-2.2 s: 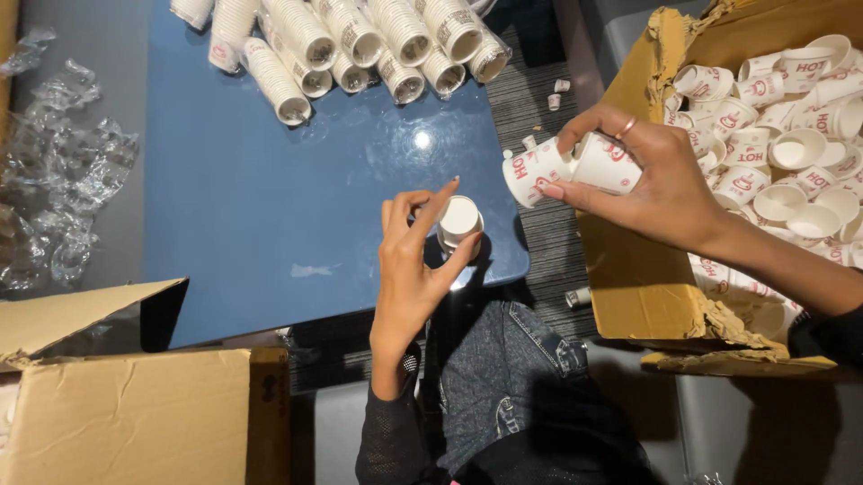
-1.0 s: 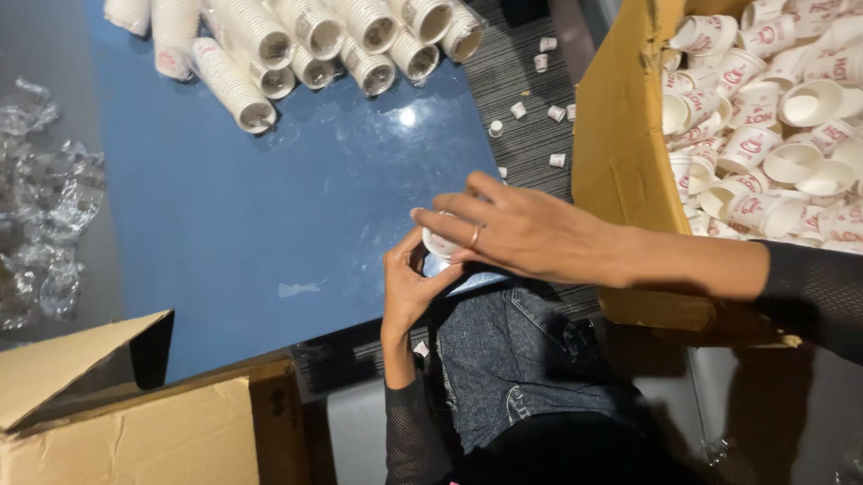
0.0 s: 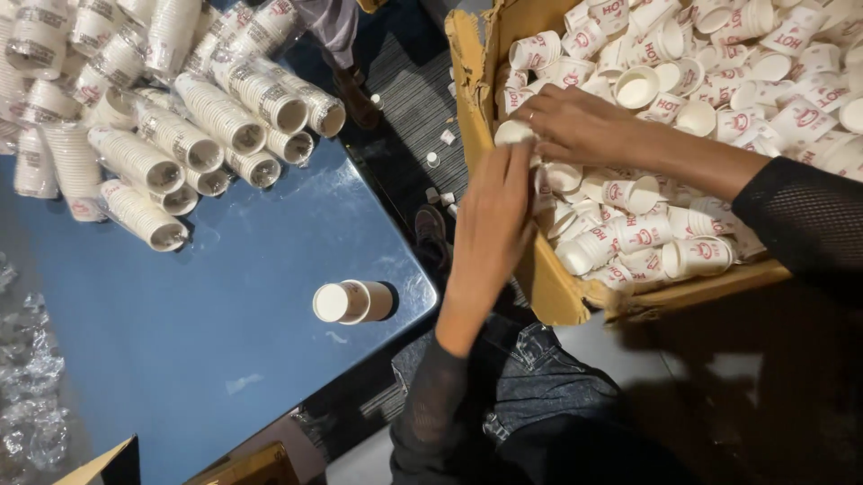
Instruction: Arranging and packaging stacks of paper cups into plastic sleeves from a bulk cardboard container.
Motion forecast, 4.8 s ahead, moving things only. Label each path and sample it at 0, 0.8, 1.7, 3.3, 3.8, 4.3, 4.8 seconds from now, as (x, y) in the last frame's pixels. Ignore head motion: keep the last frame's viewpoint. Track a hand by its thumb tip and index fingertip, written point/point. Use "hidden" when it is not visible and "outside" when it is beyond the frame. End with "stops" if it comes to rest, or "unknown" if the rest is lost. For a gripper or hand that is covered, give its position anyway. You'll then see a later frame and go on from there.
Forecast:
white paper cup with red print: (515, 139) (544, 102) (319, 308) hidden hidden hidden hidden
white paper cup with red print: hidden (577, 56) (466, 204) (328, 298) stops
left hand: (527, 189)/(525, 151) (557, 127)/(532, 69) (353, 313)/(308, 286) (372, 392)/(359, 389) (466, 293)/(464, 283) (565, 225)/(575, 189) (576, 235)/(586, 200)
right hand: (546, 148)/(524, 113) (561, 82)/(571, 25) (463, 232)/(453, 176) (709, 42)/(727, 41) (653, 110)/(631, 74) (617, 197)/(594, 149) (569, 192)/(573, 172)

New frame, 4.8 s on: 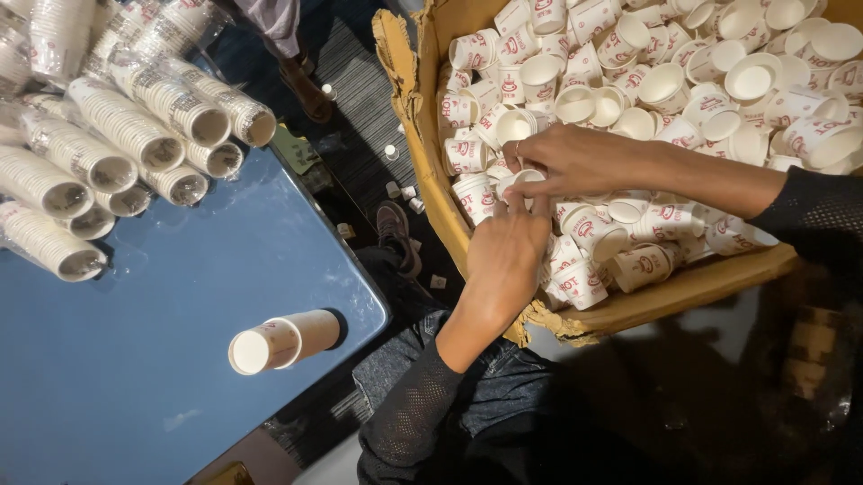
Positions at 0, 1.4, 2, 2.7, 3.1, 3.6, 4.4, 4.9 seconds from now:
white paper cup with red print: hidden (224, 382) (235, 383) (267, 389) (269, 355) (269, 355) hidden hidden
few nested paper cups: (523, 187) (517, 125) (494, 128) (484, 151) (453, 221) (440, 280) (203, 303) (225, 306)
left hand: (526, 239)/(533, 203) (242, 390)/(174, 389) (280, 360)/(207, 357) (306, 370)/(253, 363) (328, 345)/(253, 354) (445, 312)/(386, 290) (270, 294)/(202, 308) unknown
right hand: (516, 195)/(520, 170) (526, 154)/(512, 95) (504, 154)/(488, 100) (492, 171)/(476, 120) (461, 233)/(440, 182) (461, 298)/(430, 235) (752, 204)/(753, 185) (802, 365)/(806, 358)

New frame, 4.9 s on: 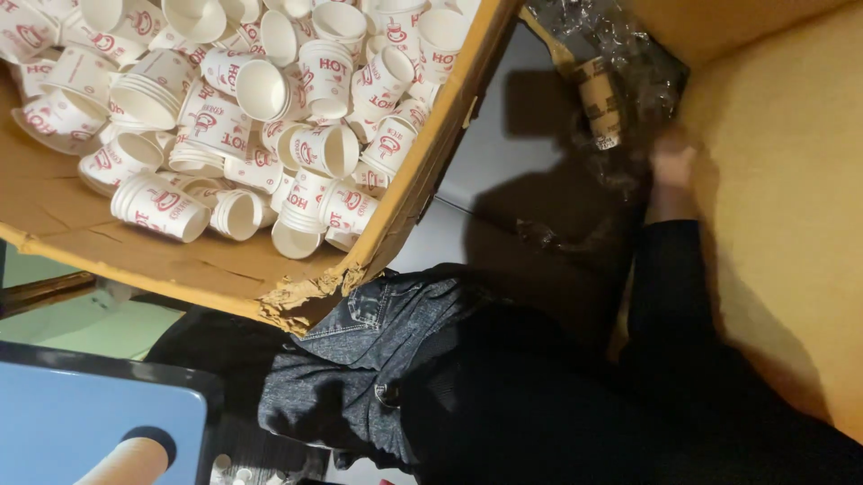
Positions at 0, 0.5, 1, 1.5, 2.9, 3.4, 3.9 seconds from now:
clear plastic sleeve: (618, 172) (546, 170) (365, 447) outside outside outside outside
right hand: (613, 136)/(612, 127) (575, 191)/(570, 186) (443, 413)/(424, 390) outside outside outside outside

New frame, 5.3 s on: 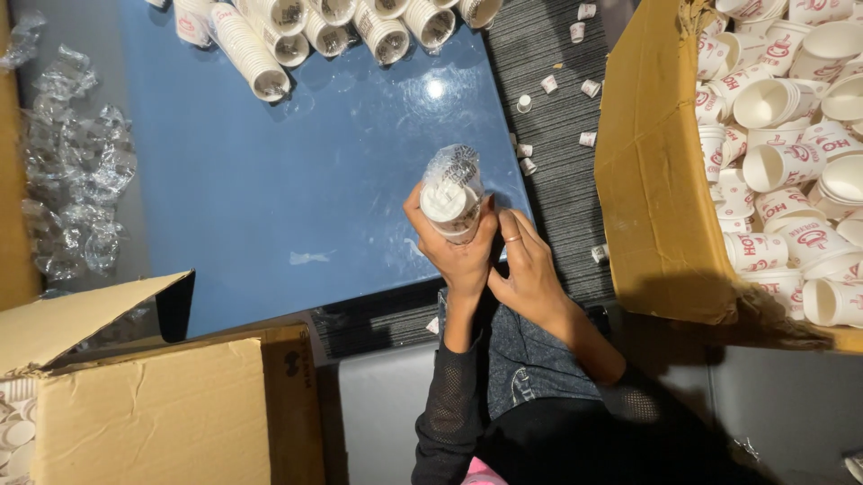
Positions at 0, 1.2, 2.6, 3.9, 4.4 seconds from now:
tall stack of paper cups: (452, 210) (439, 175) (426, 182) (159, 3) (239, 12)
clear plastic sleeve: (452, 191) (436, 171) (425, 178) (156, 0) (239, 12)
left hand: (490, 204)/(428, 182) (455, 236)/(444, 211) (437, 236)/(432, 195) (193, 62)/(143, 19) (254, 98)/(196, 59)
right hand: (482, 259)/(499, 206) (449, 219)/(443, 172) (466, 243)/(460, 231) (433, 246)/(435, 223) (434, 244)/(435, 220)

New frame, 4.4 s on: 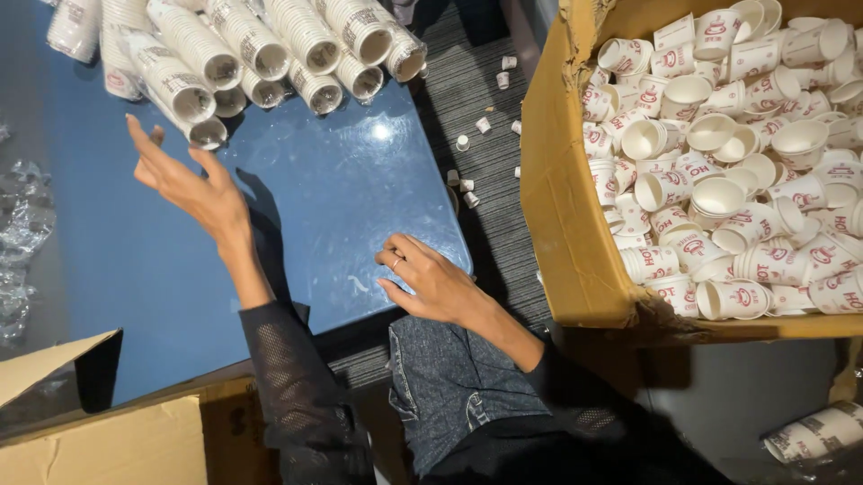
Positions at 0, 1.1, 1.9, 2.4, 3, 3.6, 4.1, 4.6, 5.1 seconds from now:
short stack of paper cups: hidden hidden (665, 111) (370, 236) (383, 244) stops
few nested paper cups: hidden hidden hidden hidden (672, 138) (661, 172) (540, 338) (351, 241) (383, 224)
left hand: (197, 157)/(134, 125) (653, 165)/(663, 109) (679, 150)/(646, 86) (393, 234)/(355, 219) (367, 276)/(307, 264) (606, 259)/(568, 202) (541, 372)/(514, 306) (366, 261)/(332, 232) (397, 242)/(371, 216)
right hand: (381, 285)/(381, 261) (679, 166)/(673, 120) (697, 118)/(700, 75) (615, 206)/(608, 161) (668, 166)/(667, 112) (700, 174)/(642, 167) (550, 384)/(527, 305) (430, 369)/(418, 328) (466, 421)/(448, 405)

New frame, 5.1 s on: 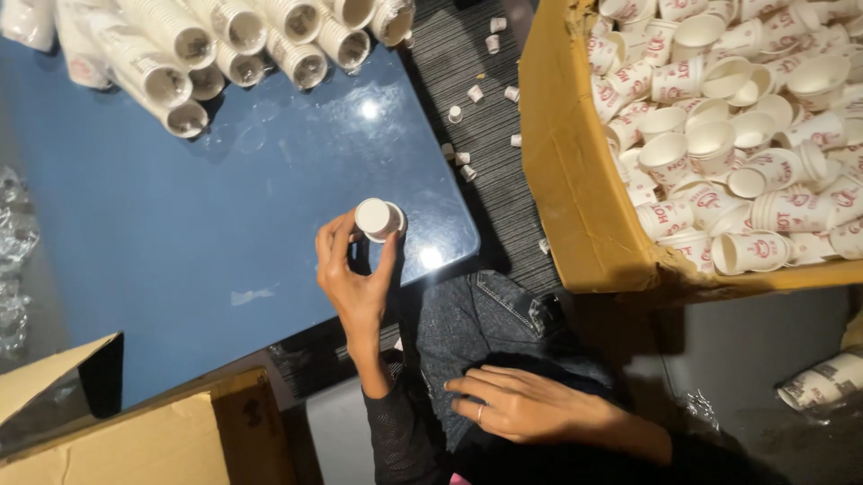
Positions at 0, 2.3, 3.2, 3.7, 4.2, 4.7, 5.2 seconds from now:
few nested paper cups: (376, 218) (370, 236) hidden hidden hidden hidden hidden
white paper cup with red print: hidden (309, 245) (340, 269) (348, 243) (351, 245) hidden hidden
white paper cup with red print: hidden (293, 295) (297, 271) (286, 270) (275, 264) (343, 228) (343, 222)
left hand: (393, 236)/(362, 210) (297, 284)/(288, 271) (306, 277)/(305, 258) (296, 273)/(294, 247) (253, 288)/(241, 248) (360, 236)/(326, 210) (362, 234)/(324, 216)

